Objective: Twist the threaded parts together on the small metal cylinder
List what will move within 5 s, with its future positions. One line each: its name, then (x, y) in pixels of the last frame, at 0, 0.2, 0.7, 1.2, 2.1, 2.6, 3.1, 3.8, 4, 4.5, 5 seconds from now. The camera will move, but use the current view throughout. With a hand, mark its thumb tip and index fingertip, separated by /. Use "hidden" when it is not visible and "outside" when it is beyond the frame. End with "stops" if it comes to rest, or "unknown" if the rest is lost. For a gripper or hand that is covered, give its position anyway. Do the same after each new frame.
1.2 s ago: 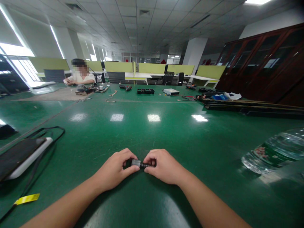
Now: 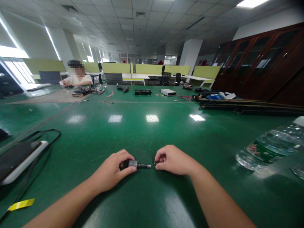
black coiled threaded sleeve: (158, 163) (156, 165) (143, 165) (144, 165) (144, 165) (145, 166) (150, 165) (156, 164) (155, 165) (143, 164) (143, 165)
right hand: (157, 168)/(156, 165) (154, 171)/(153, 168) (147, 169)/(140, 162) (142, 170)/(139, 167) (140, 169)/(139, 167) (142, 170)/(141, 168) (148, 169)/(147, 167) (154, 169)/(152, 166) (154, 169)/(152, 167) (146, 169)/(141, 163) (146, 170)/(141, 163)

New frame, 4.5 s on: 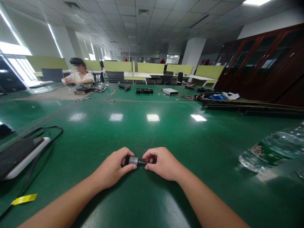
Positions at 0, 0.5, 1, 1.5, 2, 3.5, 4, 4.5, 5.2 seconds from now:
black coiled threaded sleeve: (144, 163) (144, 163) (145, 165) (145, 164) (146, 164) (147, 164) (151, 165) (158, 165) (145, 164)
right hand: (147, 167)/(142, 162) (147, 168)/(142, 161) (144, 171)/(140, 164) (143, 168)/(140, 165) (142, 168)/(139, 164) (146, 170)/(144, 166) (149, 170)/(148, 167) (157, 169)/(156, 166) (147, 172)/(141, 162)

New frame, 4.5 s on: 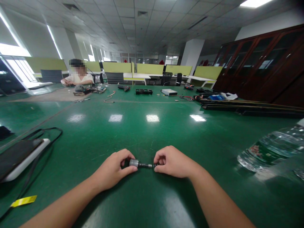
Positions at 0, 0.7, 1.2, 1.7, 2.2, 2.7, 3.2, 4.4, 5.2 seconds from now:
black coiled threaded sleeve: (157, 165) (145, 165) (145, 164) (143, 164) (144, 164) (145, 164) (158, 159) (143, 165) (144, 163)
right hand: (157, 169)/(156, 167) (147, 172)/(141, 163) (145, 169)/(141, 166) (141, 168)/(139, 165) (140, 168)/(138, 166) (141, 168)/(141, 167) (157, 163)/(154, 162) (145, 172)/(140, 160) (141, 167)/(138, 163)

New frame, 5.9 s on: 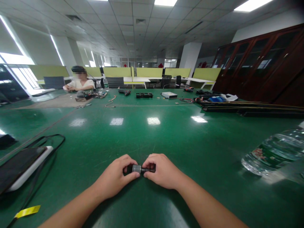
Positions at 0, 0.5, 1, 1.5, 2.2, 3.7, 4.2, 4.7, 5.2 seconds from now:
black coiled threaded sleeve: (148, 170) (149, 170) (151, 170) (153, 169) (160, 166) (146, 169) stops
right hand: (146, 175)/(143, 171) (148, 174)/(144, 172) (150, 174)/(146, 172) (151, 175)/(149, 172) (159, 172)/(156, 168) (150, 171)/(142, 164) (145, 173)/(141, 169) stops

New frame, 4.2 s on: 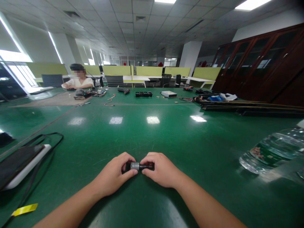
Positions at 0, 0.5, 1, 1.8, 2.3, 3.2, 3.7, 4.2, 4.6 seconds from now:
black coiled threaded sleeve: (146, 167) (145, 166) (146, 166) (146, 166) (147, 167) (152, 167) (159, 164) (154, 167) (145, 166)
right hand: (144, 171)/(140, 167) (143, 171)/(140, 168) (144, 171)/(140, 167) (144, 170)/(140, 168) (146, 171)/(142, 169) (151, 171)/(148, 169) (158, 167)/(154, 165) (152, 169)/(149, 167) (149, 170)/(140, 160)

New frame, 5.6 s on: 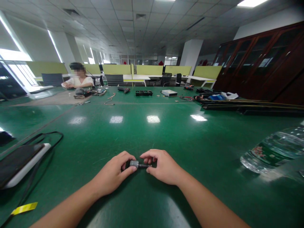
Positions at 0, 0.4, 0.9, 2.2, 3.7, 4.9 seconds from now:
black coiled threaded sleeve: (145, 166) (145, 166) (146, 166) (149, 167) (158, 165) (147, 167)
right hand: (149, 169)/(140, 159) (143, 174)/(140, 167) (142, 171)/(140, 169) (148, 173)/(144, 169) (158, 169)/(155, 167) (146, 172)/(141, 167)

